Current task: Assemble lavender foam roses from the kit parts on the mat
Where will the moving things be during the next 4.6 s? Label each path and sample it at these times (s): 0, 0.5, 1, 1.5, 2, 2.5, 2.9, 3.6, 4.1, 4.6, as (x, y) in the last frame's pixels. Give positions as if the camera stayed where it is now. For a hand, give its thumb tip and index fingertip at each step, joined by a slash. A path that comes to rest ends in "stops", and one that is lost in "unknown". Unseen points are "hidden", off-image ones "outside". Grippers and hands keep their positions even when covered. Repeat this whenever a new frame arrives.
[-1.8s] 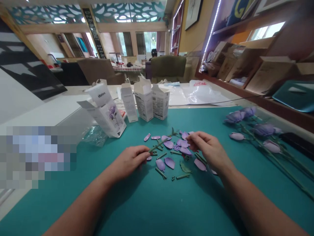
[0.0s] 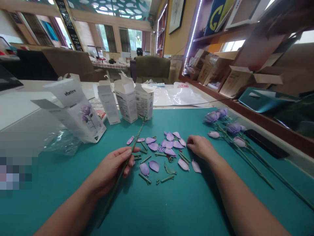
long green rose stem with sepals: (125, 165) (129, 168) (125, 171) (127, 174) (130, 174) (126, 171) (121, 168) (113, 162) (114, 162) (115, 159)
small green connector piece: hidden (169, 144) (144, 150) (153, 146) (150, 149) (161, 138) (171, 137) hidden hidden hidden
broad lavender petal: (170, 152) (170, 152) (170, 152) (170, 152) (170, 152) (170, 152) (170, 152) (170, 152) (161, 162) (164, 162)
purple wheel-shaped flower base: (161, 149) (161, 149) (161, 149) (161, 149) (161, 149) (161, 149) (161, 149) (161, 149) (152, 155) (151, 154)
left hand: (135, 149)/(139, 151) (137, 156)/(140, 151) (135, 159)/(138, 151) (135, 156)/(142, 149) (137, 157)/(145, 151) (134, 152)/(142, 148) (131, 149)/(135, 148) (121, 143)/(126, 139) stops
right hand: (190, 145)/(187, 145) (168, 146)/(169, 144) (143, 153)/(148, 150) (151, 148)/(155, 145) (150, 151)/(152, 150) (161, 140)/(164, 139) (170, 138)/(172, 138) (171, 147)/(168, 145) (162, 161)/(158, 158) (191, 142)/(186, 145)

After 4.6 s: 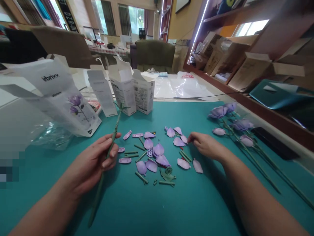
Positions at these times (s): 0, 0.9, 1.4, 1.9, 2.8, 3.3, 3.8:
long green rose stem with sepals: (107, 159) (108, 161) (108, 162) (110, 161) (105, 164) (103, 165) (106, 164)
pale lilac petal: (184, 164) (182, 156) hidden hidden hidden hidden hidden
broad lavender petal: (162, 161) (162, 161) (170, 151) hidden hidden hidden hidden
right hand: (194, 140)/(187, 143) (181, 151)/(179, 149) (171, 155)/(163, 149) (165, 153)/(158, 148) (172, 136)/(166, 135) (164, 139)/(155, 135) (183, 134)/(175, 133)

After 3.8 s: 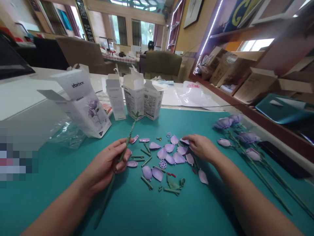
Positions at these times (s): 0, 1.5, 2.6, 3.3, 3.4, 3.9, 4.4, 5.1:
long green rose stem with sepals: (118, 165) (131, 179) (160, 172) (158, 166) (151, 165) (136, 169) (112, 168) (104, 167)
small green clip piece: hidden (160, 156) (175, 155) (176, 152) (178, 153) (156, 158) (123, 152) (115, 148)
broad lavender petal: (158, 174) (158, 174) (158, 174) (158, 174) (158, 174) (158, 174) (158, 175) (176, 165)
left hand: (129, 144)/(134, 142) (145, 158)/(148, 154) (170, 159)/(172, 156) (170, 158)/(171, 154) (167, 154)/(166, 151) (159, 155)/(149, 163) (124, 149)/(119, 157) (117, 146)/(113, 154)
right hand: (188, 142)/(181, 141) (161, 156)/(163, 151) (174, 158)/(174, 156) (177, 158)/(178, 158) (177, 156)/(178, 156) (157, 157)/(152, 157) (162, 175)/(158, 170) (179, 161)/(174, 162)

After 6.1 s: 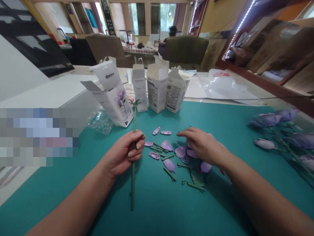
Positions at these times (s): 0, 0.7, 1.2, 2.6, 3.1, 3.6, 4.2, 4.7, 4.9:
long green rose stem with sepals: (133, 152) (120, 143) (127, 144) hidden hidden (130, 148) (129, 147) (129, 148) (130, 152)
small green clip piece: (143, 136) (126, 126) (131, 127) hidden hidden (136, 131) (136, 133) (138, 135) (140, 136)
left hand: (145, 134)/(139, 142) (124, 123)/(124, 130) (133, 130)/(134, 132) unknown
right hand: (188, 140)/(176, 138) (210, 153)/(201, 150) (200, 164)/(194, 156) (222, 160)/(223, 154) (222, 147)/(220, 143) (219, 141)/(218, 143) (200, 147)/(205, 153) (197, 146)/(197, 144) (180, 155)/(172, 147)

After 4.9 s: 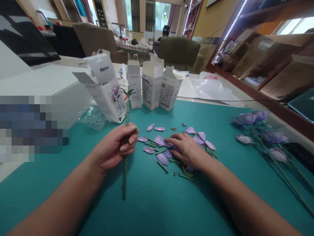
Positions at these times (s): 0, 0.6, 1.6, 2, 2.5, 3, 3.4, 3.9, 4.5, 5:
long green rose stem with sepals: (126, 144) (125, 144) (126, 150) (121, 144) (120, 139) (124, 141) (129, 149) (135, 156) (139, 161) (139, 160)
left hand: (138, 128)/(133, 135) (142, 129)/(136, 137) (139, 128)/(143, 133) (129, 122)/(138, 126) (126, 121)/(137, 122) (131, 124)/(140, 125) (139, 131)/(149, 129) (147, 137)/(152, 139) (153, 145)/(157, 138) (153, 146)/(156, 140)
right hand: (173, 149)/(165, 142) (187, 139)/(184, 141) (176, 131)/(177, 131) (175, 127)/(176, 127) (159, 132)/(158, 128) (181, 158)/(179, 160) (185, 163)/(183, 169) (161, 146)/(166, 148) (159, 141)/(158, 144) (161, 143)/(157, 146)

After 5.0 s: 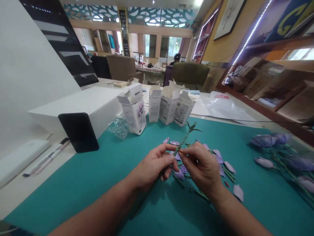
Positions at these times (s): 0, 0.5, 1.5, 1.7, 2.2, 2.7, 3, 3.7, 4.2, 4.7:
long green rose stem with sepals: (164, 167) (164, 164) (169, 171) (167, 170) (172, 156) (171, 156) (172, 155) (179, 148) (179, 149) (171, 145)
left hand: (177, 156)/(178, 151) (177, 146)/(174, 152) (179, 143)/(179, 149) (180, 142)/(180, 148) (182, 141)/(184, 143) (183, 145)/(183, 146) (183, 146)/(184, 147) (189, 153)/(188, 148) (186, 153)/(189, 150) (180, 145)/(180, 145)
right hand: (183, 154)/(180, 156) (178, 152)/(177, 154) (189, 143)/(187, 143) (187, 142)/(182, 142) (191, 149)/(189, 148) (189, 151)/(189, 151) (189, 150)/(189, 152) (188, 149)/(189, 153) (188, 149)/(188, 153) (203, 134)/(198, 135)

